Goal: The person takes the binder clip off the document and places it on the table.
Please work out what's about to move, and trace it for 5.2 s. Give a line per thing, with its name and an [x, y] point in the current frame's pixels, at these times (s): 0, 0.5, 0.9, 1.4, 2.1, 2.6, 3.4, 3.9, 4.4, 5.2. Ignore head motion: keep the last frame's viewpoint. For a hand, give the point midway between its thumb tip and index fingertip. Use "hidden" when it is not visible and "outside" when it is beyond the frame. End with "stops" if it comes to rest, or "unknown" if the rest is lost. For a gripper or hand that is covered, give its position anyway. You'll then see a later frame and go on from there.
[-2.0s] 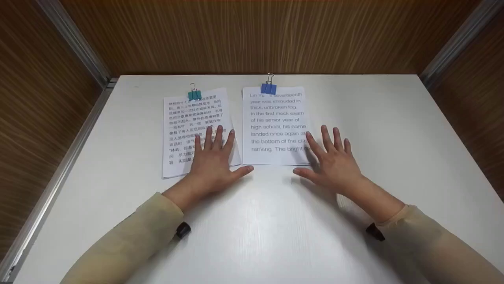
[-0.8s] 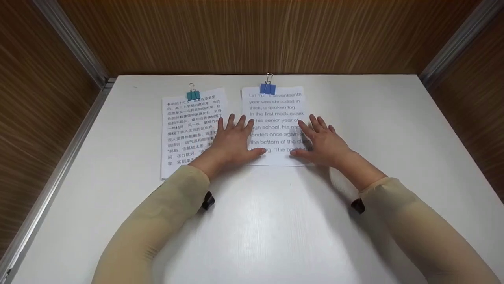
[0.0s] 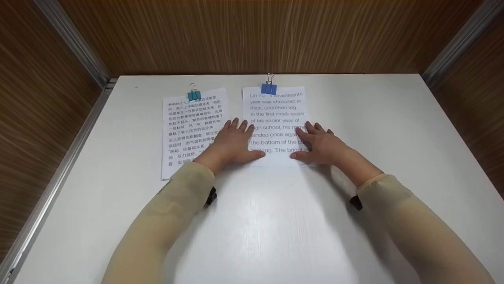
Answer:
English text paper stack: [276, 125] [276, 130] [278, 139] [280, 151] [281, 162] [281, 166] stops
blue binder clip: [269, 88] [269, 92] [271, 100] [272, 108] [273, 117] stops
left hand: [263, 137] [264, 143] [266, 153] [267, 165] [267, 178] [267, 183] [260, 124] stops

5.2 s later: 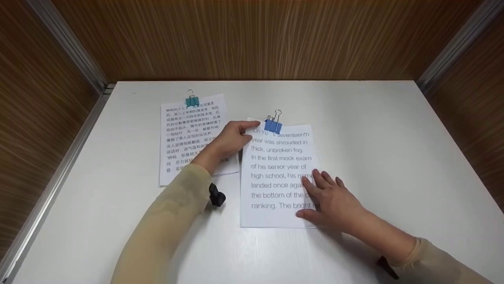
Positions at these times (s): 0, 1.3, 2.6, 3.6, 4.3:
English text paper stack: [280, 172] [287, 173] [291, 179] stops
blue binder clip: [273, 125] [283, 119] [290, 123] [349, 112] [380, 133]
right hand: [305, 193] [311, 98] [297, 103] [361, 99] [390, 119]

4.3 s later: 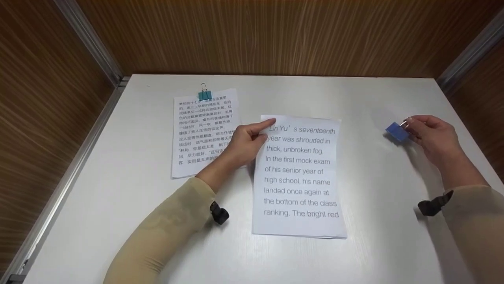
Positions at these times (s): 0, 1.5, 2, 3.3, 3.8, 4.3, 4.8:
English text paper stack: [299, 175] [301, 174] [299, 175] [298, 175] [305, 165] [313, 157] [327, 150]
blue binder clip: [398, 132] [404, 142] stops
left hand: [276, 126] [279, 127] [279, 134] [279, 193] unknown
right hand: [409, 118] [370, 132] [330, 164] [324, 201] unknown

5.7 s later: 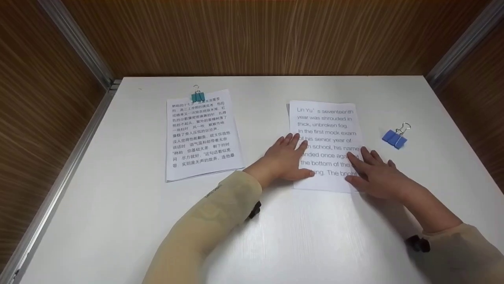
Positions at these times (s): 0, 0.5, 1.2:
left hand: [314, 154] [308, 157] [236, 147]

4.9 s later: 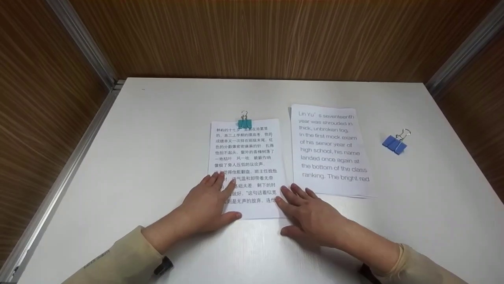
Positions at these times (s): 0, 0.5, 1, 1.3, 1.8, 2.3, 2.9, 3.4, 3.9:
right hand: [284, 211] [283, 209] [289, 141] [289, 119] [284, 118] [281, 122] [273, 123] [274, 123] [276, 125]

